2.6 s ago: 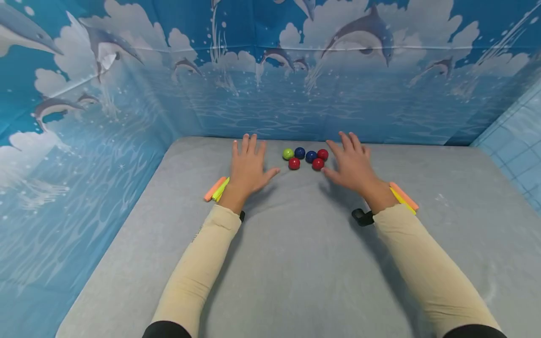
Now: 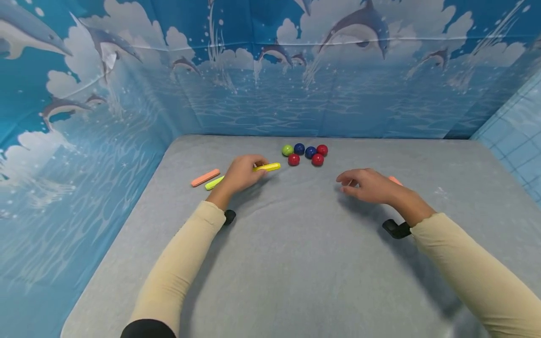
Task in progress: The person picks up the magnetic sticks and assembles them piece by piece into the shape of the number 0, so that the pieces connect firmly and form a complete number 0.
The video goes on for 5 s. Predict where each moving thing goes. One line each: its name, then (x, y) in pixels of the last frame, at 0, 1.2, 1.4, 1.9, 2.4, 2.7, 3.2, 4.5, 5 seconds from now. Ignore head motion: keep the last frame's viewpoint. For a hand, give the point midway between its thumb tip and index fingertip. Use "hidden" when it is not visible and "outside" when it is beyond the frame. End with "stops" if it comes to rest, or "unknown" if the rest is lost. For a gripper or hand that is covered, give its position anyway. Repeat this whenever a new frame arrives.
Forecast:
yellow magnetic stick: (266, 167) (309, 170) stops
red magnetic ball: (318, 161) (318, 161) (318, 161) (318, 161) (318, 161) (318, 160) (323, 161) (334, 163) (331, 164)
left hand: (277, 169) (315, 171) (316, 172) (308, 172) (312, 171) stops
right hand: (347, 186) (348, 186) (348, 184) (345, 175) (339, 159) (333, 157) (331, 159) (340, 163) (337, 163)

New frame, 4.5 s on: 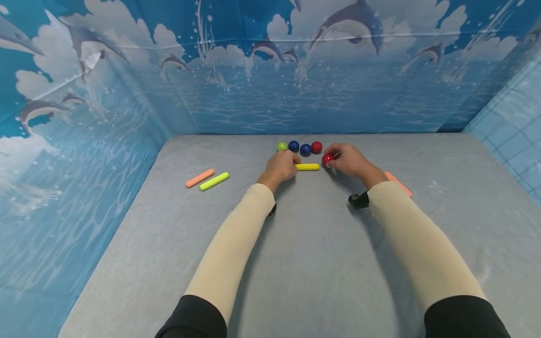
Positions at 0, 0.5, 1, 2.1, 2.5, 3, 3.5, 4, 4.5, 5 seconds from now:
red magnetic ball: (289, 154) (289, 154) (289, 154) (289, 154) (289, 154) (289, 154) (282, 157) (278, 160) (272, 160) (276, 162)
left hand: (306, 166) (305, 166) (302, 163) (305, 163) (301, 162) (286, 153) (288, 157) (287, 158) (281, 160) (285, 162)
right hand: (334, 160) (331, 160) (329, 162) (329, 165) (325, 164) stops

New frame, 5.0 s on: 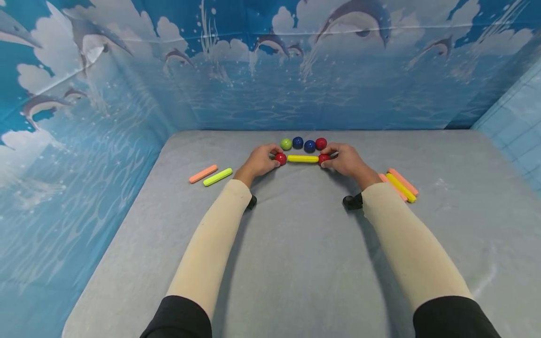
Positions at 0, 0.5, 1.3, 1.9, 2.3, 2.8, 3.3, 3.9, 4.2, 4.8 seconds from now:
lime green magnetic stick: (218, 177) (218, 177) (218, 177) (218, 177) (218, 177) (218, 177) (218, 177) (218, 181) (225, 181) (258, 176)
left hand: (289, 159) (290, 159) (290, 156) (290, 157) (286, 154) (257, 159) (230, 170) (233, 177) (240, 174) (269, 165)

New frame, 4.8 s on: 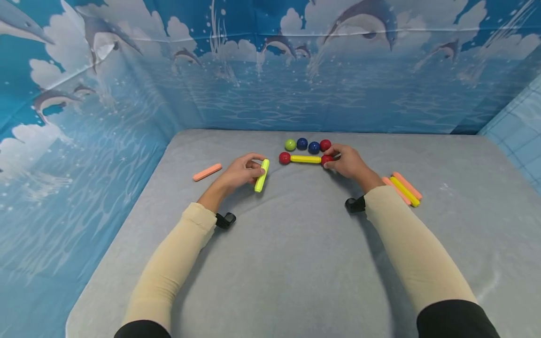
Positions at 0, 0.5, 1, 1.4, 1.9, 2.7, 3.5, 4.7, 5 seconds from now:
lime green magnetic stick: (262, 176) (277, 173) (279, 174) stops
left hand: (274, 165) (288, 163) (290, 164) (293, 163) (293, 164) (286, 161) (294, 155) stops
right hand: (333, 162) (333, 162) (333, 162) (333, 162) (333, 161) (340, 157) (348, 152) (336, 145) (337, 144)

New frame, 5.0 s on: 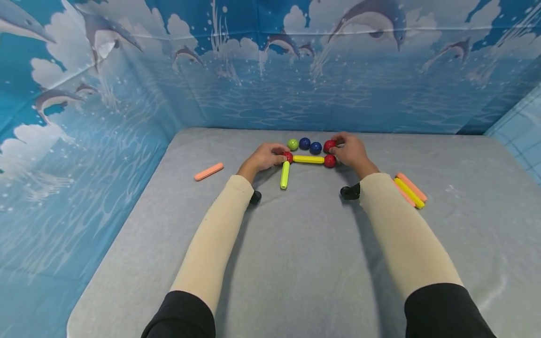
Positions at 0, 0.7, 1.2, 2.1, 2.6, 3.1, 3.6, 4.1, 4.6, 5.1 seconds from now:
red magnetic ball: (330, 146) (325, 163) (297, 195) (284, 196) stops
left hand: (296, 155) (297, 156) (296, 156) (296, 155) (296, 156) (296, 156) (295, 156) (296, 156) (291, 154) (265, 153)
right hand: (341, 145) (331, 164) (306, 195) (294, 196) (293, 195) (298, 193) (330, 183) (334, 177) (318, 160) (301, 159)

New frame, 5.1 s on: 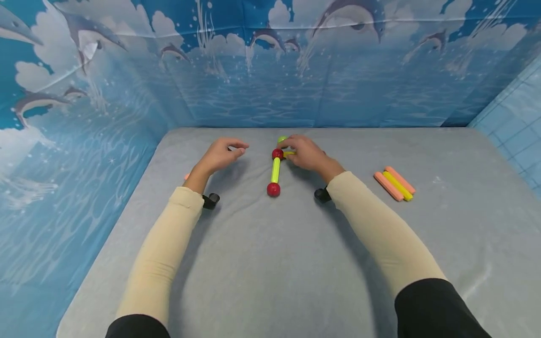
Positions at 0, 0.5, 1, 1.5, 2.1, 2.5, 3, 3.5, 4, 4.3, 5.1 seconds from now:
orange magnetic stick: (187, 177) (194, 174) (199, 171) (204, 169) (221, 197) (247, 203) (258, 211) (267, 211) (271, 209) (271, 210) (273, 206)
left hand: (255, 149) (234, 153) (219, 158) (218, 167) (242, 189) (265, 193) (273, 201) (279, 201) stops

